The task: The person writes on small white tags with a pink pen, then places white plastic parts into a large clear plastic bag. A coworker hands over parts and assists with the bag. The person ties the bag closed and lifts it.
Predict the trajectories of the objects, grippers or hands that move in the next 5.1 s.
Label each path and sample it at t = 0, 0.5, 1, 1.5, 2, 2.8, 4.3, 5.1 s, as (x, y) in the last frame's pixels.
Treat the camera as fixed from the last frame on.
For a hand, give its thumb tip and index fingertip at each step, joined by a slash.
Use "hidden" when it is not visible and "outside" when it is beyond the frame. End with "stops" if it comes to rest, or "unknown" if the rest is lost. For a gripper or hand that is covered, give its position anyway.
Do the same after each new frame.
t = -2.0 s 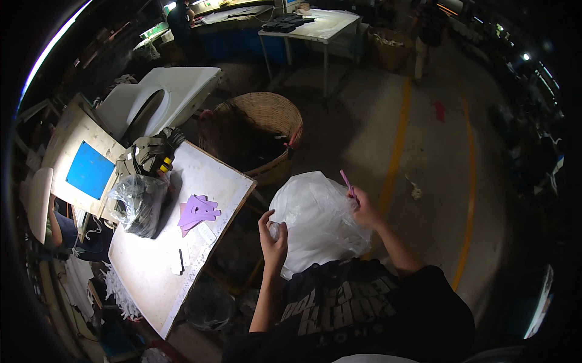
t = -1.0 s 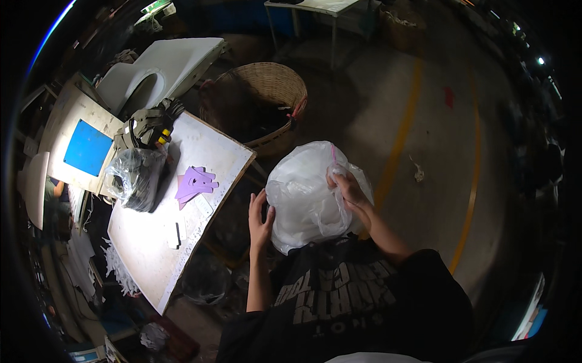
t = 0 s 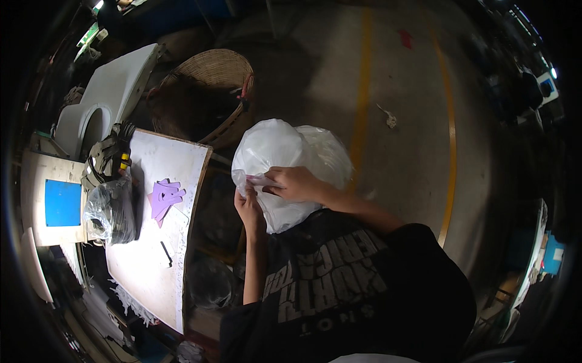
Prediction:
pink pen: (258, 179) (270, 157) (262, 160) (258, 171) (261, 180) (249, 181) (273, 200) (285, 185)
left hand: (247, 182)/(254, 183) (263, 182)/(272, 176) (271, 179)/(264, 167) (272, 191)/(254, 161) (255, 192)/(248, 171) (254, 179)/(251, 174) (242, 160)/(241, 163) (250, 163)/(252, 163)
right hand: (268, 187)/(266, 178) (268, 170)/(271, 171) (269, 179)/(265, 178) (260, 176)/(272, 190) (267, 190)/(262, 188) (266, 178)/(263, 171) (283, 199)/(286, 196) (283, 197)/(290, 203)

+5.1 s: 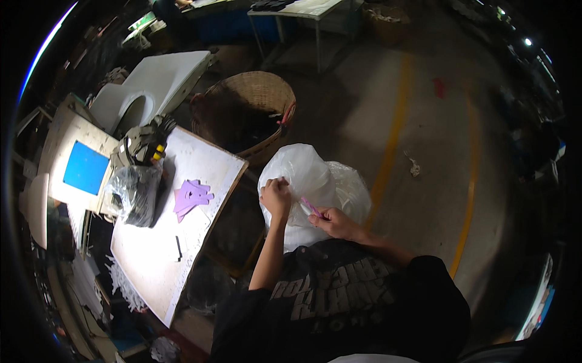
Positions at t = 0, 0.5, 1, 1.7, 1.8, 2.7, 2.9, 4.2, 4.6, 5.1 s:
small white plastic bag of parts: (298, 191) (311, 187) (308, 187) (316, 190) (315, 191) (310, 192) (314, 192) (287, 240) (260, 297) (281, 344)
pink pen: (312, 209) (312, 180) (299, 181) (312, 174) (314, 175) (297, 193) (297, 186) (368, 208) (353, 232) (348, 249)
left hand: (283, 184)/(284, 184) (289, 198)/(300, 200) (289, 190)/(300, 191) (305, 193)/(305, 181) (303, 193)/(304, 185) (298, 192)/(293, 191) (298, 193)/(301, 194) (304, 231)/(300, 233) (255, 306)/(258, 304) (281, 332)/(284, 332)
right hand: (309, 218)/(313, 226) (303, 192)/(297, 183) (297, 191)/(296, 185) (305, 184)/(306, 186) (307, 185)/(306, 186) (301, 197)/(305, 191) (305, 193)/(307, 187) (368, 213)/(368, 217) (356, 237)/(359, 241) (353, 254)/(357, 254)

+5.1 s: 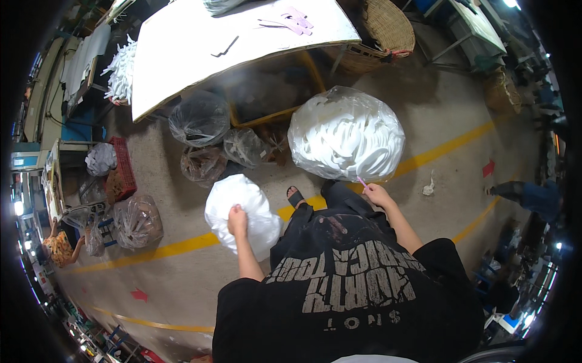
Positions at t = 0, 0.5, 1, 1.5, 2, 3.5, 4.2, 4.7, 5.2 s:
small white plastic bag of parts: (243, 214) (272, 209) (240, 229) stops
pink pen: (363, 182) (376, 176) (398, 161) (408, 149) (434, 139) (362, 30) (358, 26) stops
large clear bag of white curved parts: (346, 136) (346, 136) (346, 136) (346, 137) (347, 128) (319, 110) (309, 99) stops
small white paper tag: hidden hidden hidden hidden hidden (313, 49) (321, 48) (327, 138) (323, 141)
left hand: (238, 205)/(239, 209) (250, 206)/(246, 199) (279, 190)/(273, 186) (291, 145)/(293, 148) (262, 146)/(268, 156) (304, 170)/(298, 155) (323, 141)/(321, 138) (335, 127)/(336, 121) (328, 91)/(331, 88)
right hand: (364, 190)/(365, 194) (377, 181)/(378, 186) (395, 163)/(397, 167) (402, 152)/(405, 152) (430, 130)/(431, 136) (370, 37)/(364, 32) (333, 53)/(324, 47) (342, 120)/(333, 127) (323, 107)/(315, 103)

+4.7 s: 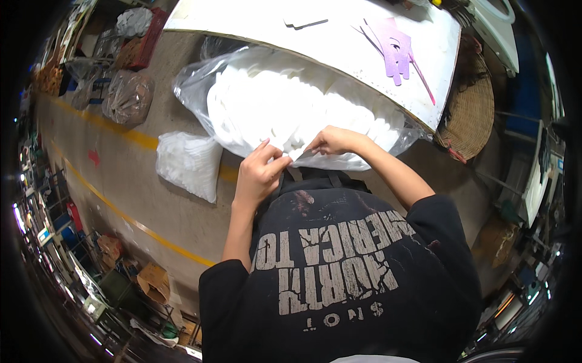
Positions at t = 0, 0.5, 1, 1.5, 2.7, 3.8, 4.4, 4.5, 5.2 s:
large clear bag of white curved parts: (296, 111) (296, 107) (293, 107) (295, 107) (294, 128) (254, 129) (109, 184) (83, 203) (143, 79)
small white paper tag: (296, 152) (290, 153) (284, 153) (298, 151) hidden hidden hidden hidden hidden
left hand: (285, 163)/(289, 159) (300, 129)/(305, 128) (274, 144)/(276, 138) (283, 144)/(284, 139) (270, 180)/(270, 182) (223, 172)/(212, 178) (64, 233)/(70, 226) (51, 263)/(56, 250) unknown
right hand: (319, 151)/(306, 149) (311, 126)/(311, 115) (279, 142)/(277, 144) (315, 125)/(303, 132) (313, 94)/(325, 91) (288, 77)/(295, 88) (56, 146)/(94, 130) unknown

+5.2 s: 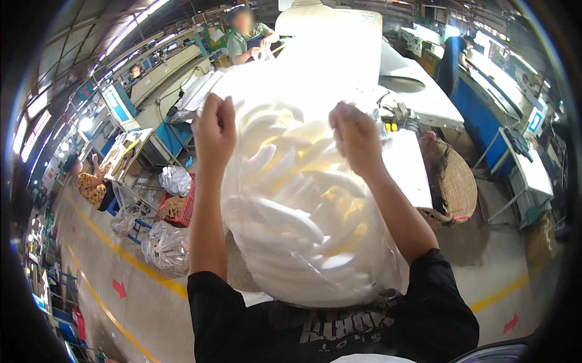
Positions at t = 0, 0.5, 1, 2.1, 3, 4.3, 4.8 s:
large clear bag of white curved parts: (305, 191) (306, 173) (289, 169) (255, 135) (254, 130) (262, 159) (237, 133)
left hand: (227, 100)/(221, 116) (289, 101)/(282, 105) (224, 98)/(223, 105) (221, 72)/(221, 81) (237, 83)/(235, 86) (220, 105)/(220, 102) (218, 92)/(219, 91)
right hand: (342, 105)/(334, 128) (290, 127)/(297, 136) (238, 119)/(241, 121) (252, 83)/(257, 82) (254, 92)/(253, 98) (270, 95)/(274, 93) (270, 100)/(278, 96)

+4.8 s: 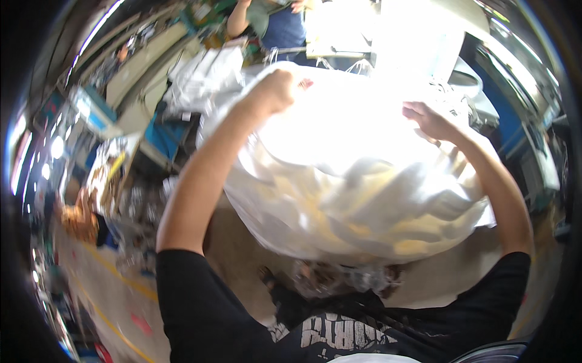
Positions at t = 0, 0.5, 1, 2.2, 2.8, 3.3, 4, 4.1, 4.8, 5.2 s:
large clear bag of white curved parts: (350, 168) (317, 156) (296, 100) (296, 60) (307, 64) (307, 63) (296, 51) (288, 37) (287, 34) (283, 38)
left hand: (308, 86)/(302, 83) (319, 87)/(318, 93) (295, 21)/(301, 22) (291, 30)/(283, 35) (293, 35)/(284, 39) (293, 36)/(283, 39) (277, 28)/(276, 28) (251, 22)/(254, 20) (227, 30)/(231, 27) (255, 14)/(264, 13)
right hand: (405, 116)/(403, 105) (445, 117)/(447, 116) (397, 26)/(405, 28) (341, 45)/(347, 54) (341, 44)/(345, 52) (339, 44)/(344, 52) (339, 39)/(348, 45) (345, 28)/(357, 33) (400, 53)/(415, 55) (355, 31)/(356, 33)

